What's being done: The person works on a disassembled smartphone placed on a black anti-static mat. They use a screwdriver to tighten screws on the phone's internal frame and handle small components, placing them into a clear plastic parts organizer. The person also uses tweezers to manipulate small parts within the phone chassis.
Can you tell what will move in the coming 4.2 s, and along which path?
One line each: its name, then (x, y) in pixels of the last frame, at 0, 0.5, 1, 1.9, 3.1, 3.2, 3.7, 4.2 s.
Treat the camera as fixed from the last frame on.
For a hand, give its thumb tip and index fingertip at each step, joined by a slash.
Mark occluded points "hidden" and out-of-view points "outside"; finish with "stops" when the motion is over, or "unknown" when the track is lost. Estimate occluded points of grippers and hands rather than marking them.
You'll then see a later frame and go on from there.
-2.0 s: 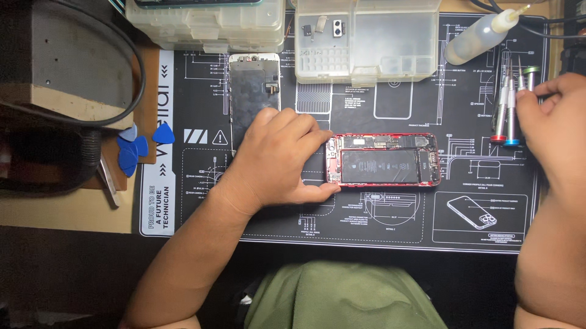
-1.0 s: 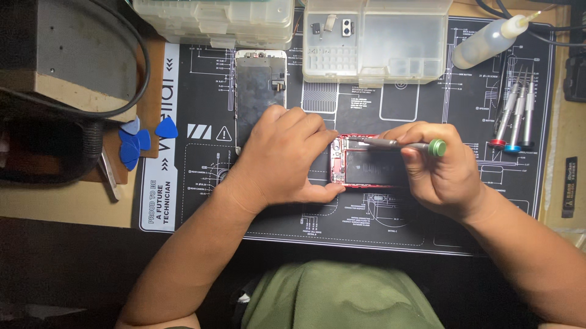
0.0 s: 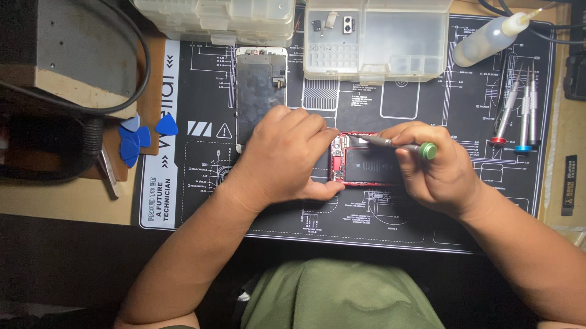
green-capped silver screwdriver: (390, 143) (392, 141) (395, 143) (393, 135) (444, 111) (446, 112) (454, 110) (447, 114)
left hand: (346, 185)/(331, 134) (343, 183)/(331, 134) (343, 186)/(333, 134) (335, 146)/(334, 135) (329, 139)/(333, 149) (333, 137)/(336, 150) (332, 138)/(338, 151) (324, 135)/(328, 143)
right hand: (399, 152)/(399, 141) (401, 149)/(402, 138) (404, 151)/(403, 139) (408, 139)/(412, 130) (462, 114)/(467, 107) (463, 113)/(469, 106) (470, 113)/(477, 104) (464, 118)/(471, 108)

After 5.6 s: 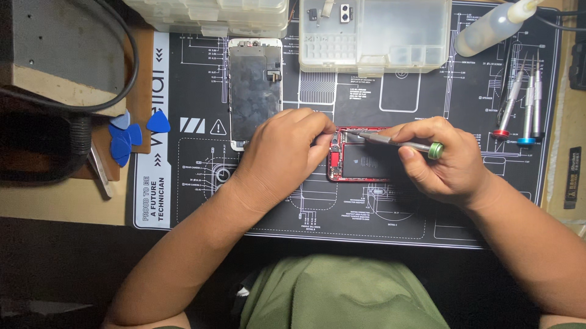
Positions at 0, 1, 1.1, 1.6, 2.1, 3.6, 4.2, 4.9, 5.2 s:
green-capped silver screwdriver: (394, 142) (393, 140) (394, 138) (407, 129) (412, 123) (421, 122) (430, 122) (456, 114) (515, 120)
left hand: (325, 137)/(325, 136) (326, 139)/(333, 135) (326, 140)/(334, 136) (324, 141)/(339, 133) (325, 140)/(331, 139) (330, 139)/(326, 139) (323, 135)/(330, 135) (332, 144)/(325, 130) (326, 130)/(320, 130)
right hand: (404, 149)/(400, 138) (405, 145)/(401, 135) (405, 144)/(403, 133) (420, 131)/(416, 123) (427, 126)/(423, 116) (436, 124)/(434, 113) (445, 128)/(444, 116) (473, 115)/(470, 108) (516, 113)/(507, 113)

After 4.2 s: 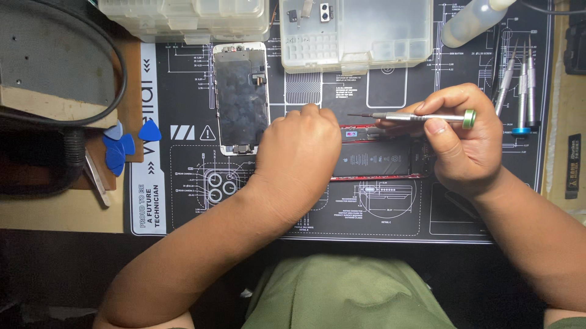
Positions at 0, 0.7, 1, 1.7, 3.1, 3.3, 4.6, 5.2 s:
green-capped silver screwdriver: (412, 117) (438, 108) (497, 111) (422, 145) (466, 197) (443, 211) (440, 148) (438, 136)
opened red phone chassis: (375, 153) (375, 152) (375, 152) (378, 150) (376, 154) (373, 160) (373, 153) (370, 141)
left hand: (311, 135)/(318, 135) (322, 143)/(312, 129) (312, 130)/(306, 130) (342, 180)/(308, 142) (315, 167)/(326, 154) (327, 189)/(320, 163) (301, 114)/(301, 121) (307, 38)/(301, 33)
right hand: (427, 122)/(427, 111) (454, 108)/(452, 100) (497, 104)/(489, 104) (413, 178)/(409, 126) (446, 176)/(426, 155) (423, 186)/(423, 184) (407, 184)/(442, 151) (406, 173)/(443, 138)

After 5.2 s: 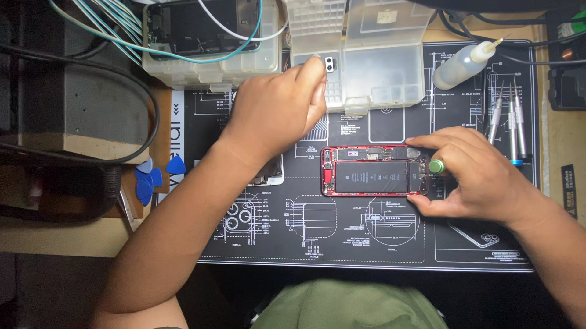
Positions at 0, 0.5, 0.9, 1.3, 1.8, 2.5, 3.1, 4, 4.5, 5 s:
green-capped silver screwdriver: (436, 167) (435, 165) (436, 166) (541, 154) (565, 131) hidden hidden (539, 106) (557, 108) (525, 178)
left hand: (315, 86)/(310, 83) (310, 78)/(304, 83) (315, 82)/(314, 83) (343, 193)/(338, 141) (332, 193)/(336, 133) (332, 197)/(326, 146) (331, 197)/(329, 145) (330, 194)/(325, 151) (326, 194)/(320, 151) (325, 198)/(334, 142)
right hand: (409, 201)/(440, 170) (409, 198)/(445, 170) (410, 199)/(447, 172) (536, 150)/(512, 159) (557, 128)/(562, 125) (522, 125)/(533, 127) (523, 123)/(529, 122) (537, 118)/(542, 120) (557, 127)/(556, 136) (549, 188)/(549, 178)

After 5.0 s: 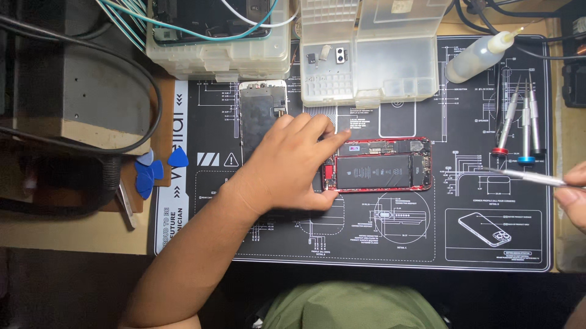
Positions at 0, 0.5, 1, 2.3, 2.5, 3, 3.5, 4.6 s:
green-capped silver screwdriver: (536, 177) (452, 115) (411, 143) (393, 156) (394, 154) (396, 154) (400, 151) (419, 126)
left hand: (335, 193)/(345, 134) (336, 199)/(347, 142) (337, 200)/(347, 143) (338, 201)/(343, 144) (338, 202)/(343, 143) (338, 202)/(344, 145) (338, 203)/(346, 145) (351, 171)/(346, 143)
right hand: (560, 187)/(560, 178) (432, 128)/(454, 102) (394, 153)/(434, 131) (389, 172)/(418, 149) (396, 164)/(420, 145) (395, 161)/(421, 148) (390, 163)/(424, 144) (398, 139)/(468, 77)

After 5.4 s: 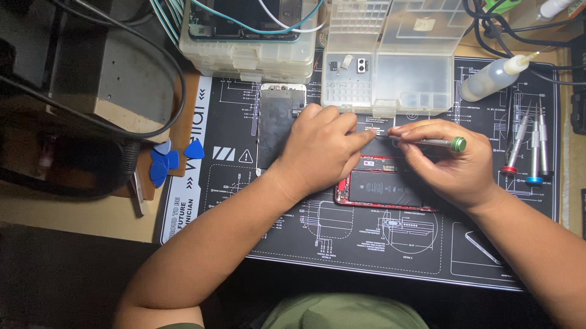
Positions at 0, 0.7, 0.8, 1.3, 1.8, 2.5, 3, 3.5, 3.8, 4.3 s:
green-capped silver screwdriver: (425, 142) (450, 151) (459, 148) (475, 160) (452, 162) (441, 165) (443, 167) (444, 165) (459, 159) (472, 145)
left hand: (360, 147)/(372, 134) (351, 143)/(349, 141) (350, 143)/(347, 142) (364, 182)/(355, 149) (355, 213)/(360, 154) (356, 212)/(359, 155) (356, 213)/(360, 155) (356, 213)/(361, 154) (358, 216)/(361, 153) (329, 139)/(341, 129)
right hand: (400, 143)/(403, 139) (428, 160)/(488, 138) (432, 156)/(496, 137) (445, 168)/(517, 157) (433, 168)/(489, 156) (424, 174)/(471, 159) (433, 174)/(474, 166) (440, 176)/(479, 160) (447, 166)/(498, 153) (459, 152)/(513, 143)

